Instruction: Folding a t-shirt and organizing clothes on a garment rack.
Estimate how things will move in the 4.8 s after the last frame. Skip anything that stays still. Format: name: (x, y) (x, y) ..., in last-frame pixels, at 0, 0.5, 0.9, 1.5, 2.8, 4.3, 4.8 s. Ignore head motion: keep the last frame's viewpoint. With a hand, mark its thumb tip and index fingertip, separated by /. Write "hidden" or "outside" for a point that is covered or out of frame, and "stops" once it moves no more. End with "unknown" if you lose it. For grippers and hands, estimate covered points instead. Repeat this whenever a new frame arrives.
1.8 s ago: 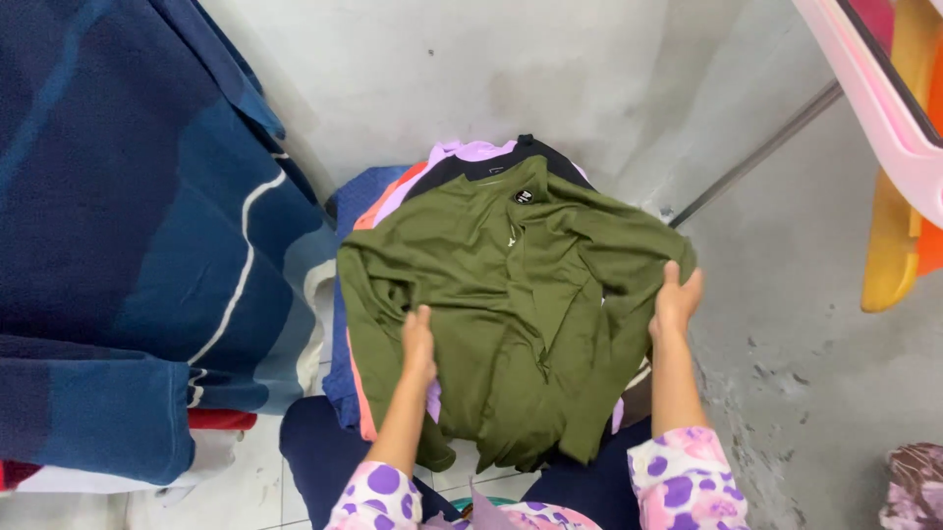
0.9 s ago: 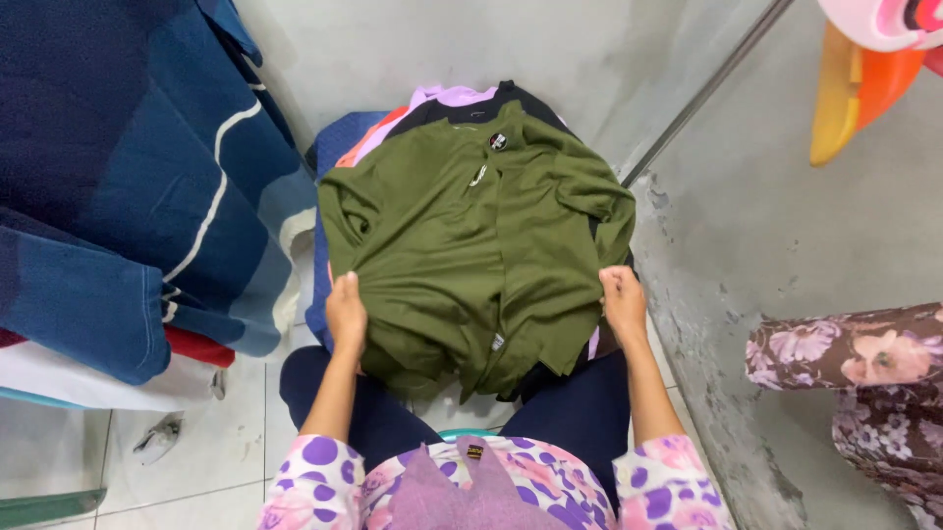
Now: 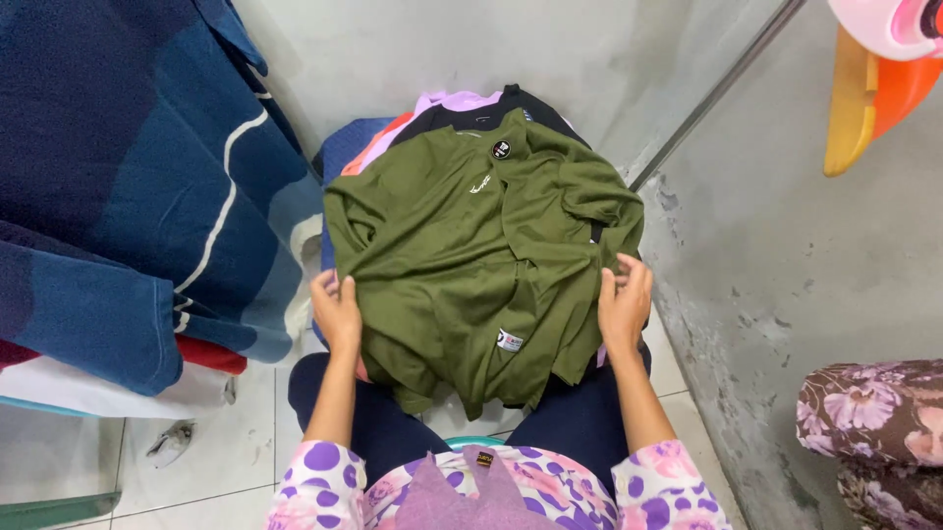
olive green t-shirt: (480, 265) (481, 264) (480, 268) (487, 284) (496, 316) (480, 345) (493, 300)
left hand: (349, 281)/(333, 275) (360, 316)/(355, 319) (357, 312)/(354, 311) (333, 339)/(337, 334) (354, 313)/(360, 328) (528, 219)/(518, 238) (528, 169)/(510, 158)
right hand: (604, 273)/(615, 259) (554, 312)/(582, 294) (559, 313)/(576, 305) (655, 369)/(657, 364) (642, 294)/(646, 301) (578, 276)/(584, 259) (716, 209)/(740, 192)

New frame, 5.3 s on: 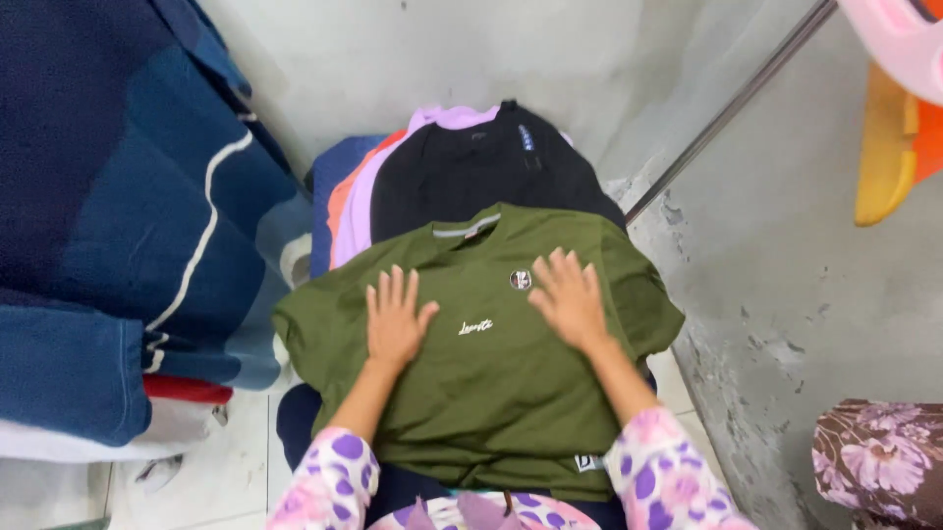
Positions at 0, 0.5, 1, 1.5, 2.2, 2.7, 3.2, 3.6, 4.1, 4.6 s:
olive green t-shirt: (480, 353) (489, 365) (482, 337) (478, 333) (483, 333) (472, 332) (478, 330) (471, 338) (473, 340) (478, 340)
left hand: (436, 307)/(413, 277) (371, 273)/(365, 269) (435, 235)/(420, 214) (464, 255)/(451, 228) (447, 217)/(420, 197) (478, 301)/(458, 267) (412, 235)/(394, 206) (306, 282)/(295, 284) (250, 223)/(238, 217) (359, 231)/(354, 224)
right hand: (530, 301)/(536, 268) (581, 237)/(585, 227) (551, 228)/(555, 210) (492, 253)/(502, 227) (520, 256)/(535, 232) (501, 284)/(504, 258) (417, 284)/(421, 251) stops

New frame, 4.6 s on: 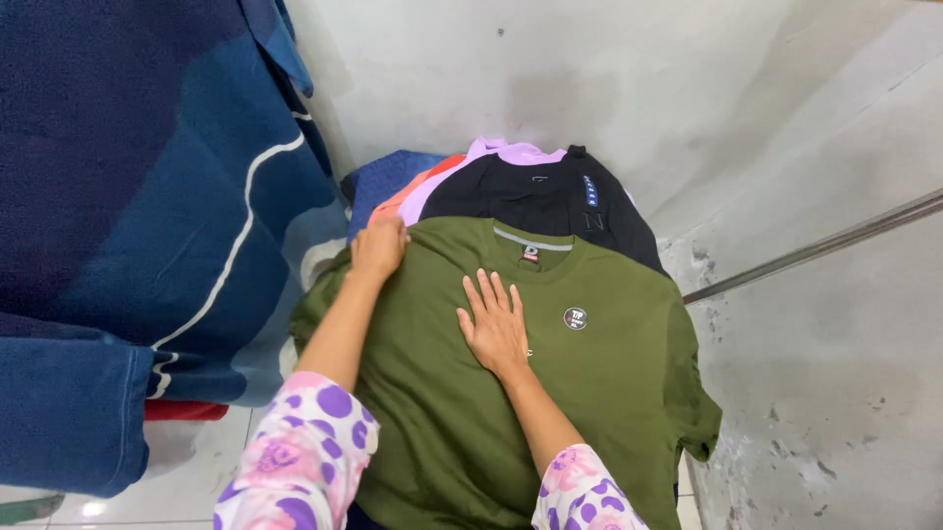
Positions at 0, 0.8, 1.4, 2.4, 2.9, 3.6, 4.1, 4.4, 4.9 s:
left hand: (407, 240)/(402, 231) (433, 330)/(417, 301) (416, 322)/(409, 299) (251, 155)/(227, 158) (346, 299)/(313, 308) (355, 376)/(342, 367) (350, 368)/(339, 368) (482, 372)/(466, 342) (602, 384)/(596, 343)
right hand: (460, 310)/(466, 279) (434, 350)/(423, 321) (412, 282)/(410, 256) (420, 288)/(416, 262) (420, 290)/(418, 264) (388, 372)/(383, 342) (607, 374)/(628, 342) (733, 414)/(721, 425) (873, 370)/(861, 352)

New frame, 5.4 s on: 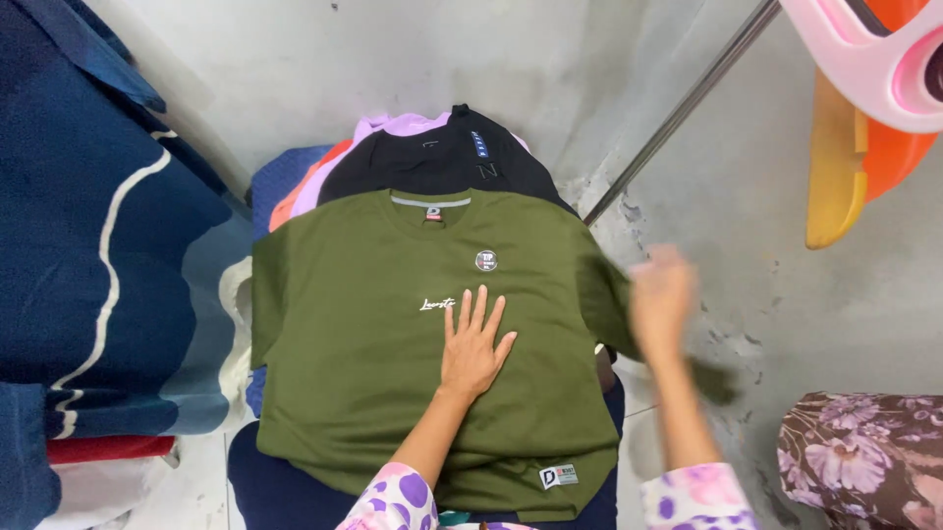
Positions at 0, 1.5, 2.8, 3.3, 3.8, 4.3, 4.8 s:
left hand: (514, 335)/(503, 300) (422, 235)/(398, 207) (372, 265)/(338, 247) (422, 254)/(398, 228) (517, 283)/(498, 254) (541, 246)/(533, 221) (502, 276)/(486, 248)
right hand: (645, 269)/(656, 257) (460, 241)/(471, 213) (540, 272)/(561, 244) (540, 268)/(559, 243) (535, 266)/(553, 240) stops

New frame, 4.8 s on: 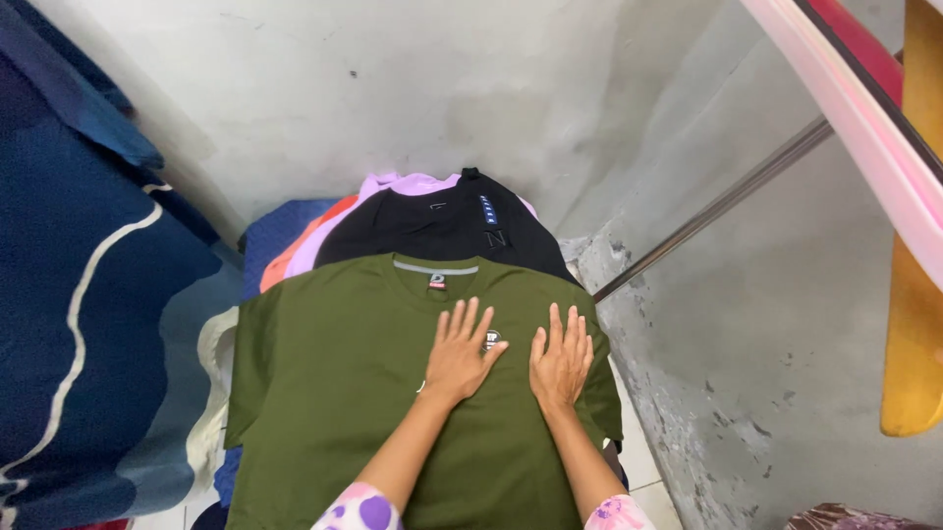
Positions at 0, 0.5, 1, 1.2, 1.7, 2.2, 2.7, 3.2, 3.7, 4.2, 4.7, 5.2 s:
left hand: (504, 342)/(488, 308) (403, 305)/(371, 278) (446, 385)/(424, 347) (445, 399)/(429, 358) (419, 336)/(399, 300) (376, 322)/(347, 292) (404, 372)/(366, 345) (424, 422)/(404, 382) (339, 415)/(299, 396) (349, 361)/(313, 335) (338, 326)/(307, 302) (329, 321)/(299, 305)
right hand: (541, 329)/(551, 306) (539, 330)/(553, 306) (502, 349)/(516, 319) (442, 376)/(448, 343) (473, 334)/(481, 305) (525, 308)/(546, 285) (537, 355)/(558, 327) (464, 413)/(469, 375) (528, 397)/(553, 366) (527, 343)/(543, 314) (525, 310)/(541, 283) (526, 308)/(545, 283)

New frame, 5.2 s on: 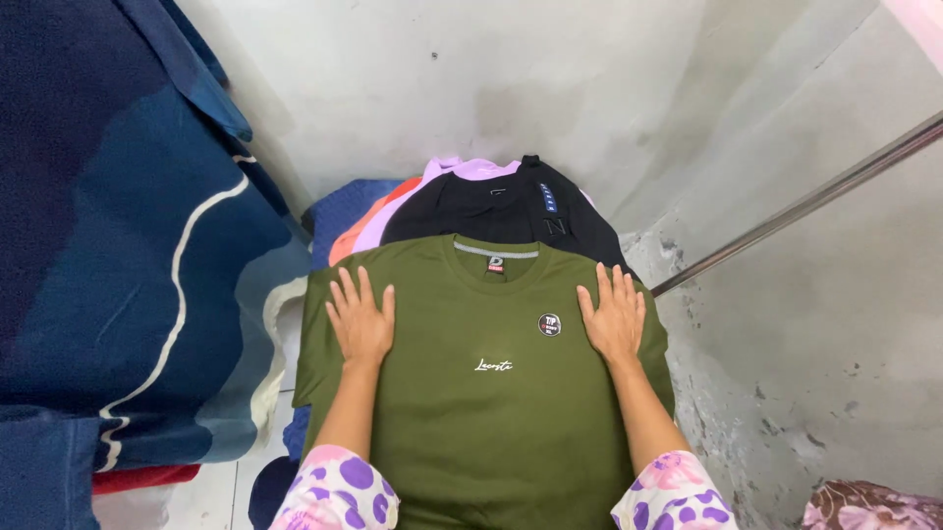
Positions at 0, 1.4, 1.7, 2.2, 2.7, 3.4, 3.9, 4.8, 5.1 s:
olive green t-shirt: (491, 395) (491, 395) (491, 395) (491, 395) (491, 395) (491, 395) (491, 395) (502, 339) (491, 339)
left hand: (392, 288)/(362, 271) (407, 385)/(373, 355) (404, 377)/(373, 350) (422, 342)/(384, 317) (495, 323)/(468, 290) (478, 270)/(452, 240) (443, 277)/(431, 248) (385, 188)/(379, 195) (434, 247)/(407, 223)
right hand: (581, 289)/(600, 267) (572, 384)/(590, 350) (581, 365)/(601, 334) (583, 328)/(602, 302) (530, 324)/(538, 296) (525, 272)/(538, 246) (563, 276)/(568, 251) (642, 210)/(641, 209) (572, 251)/(599, 228)

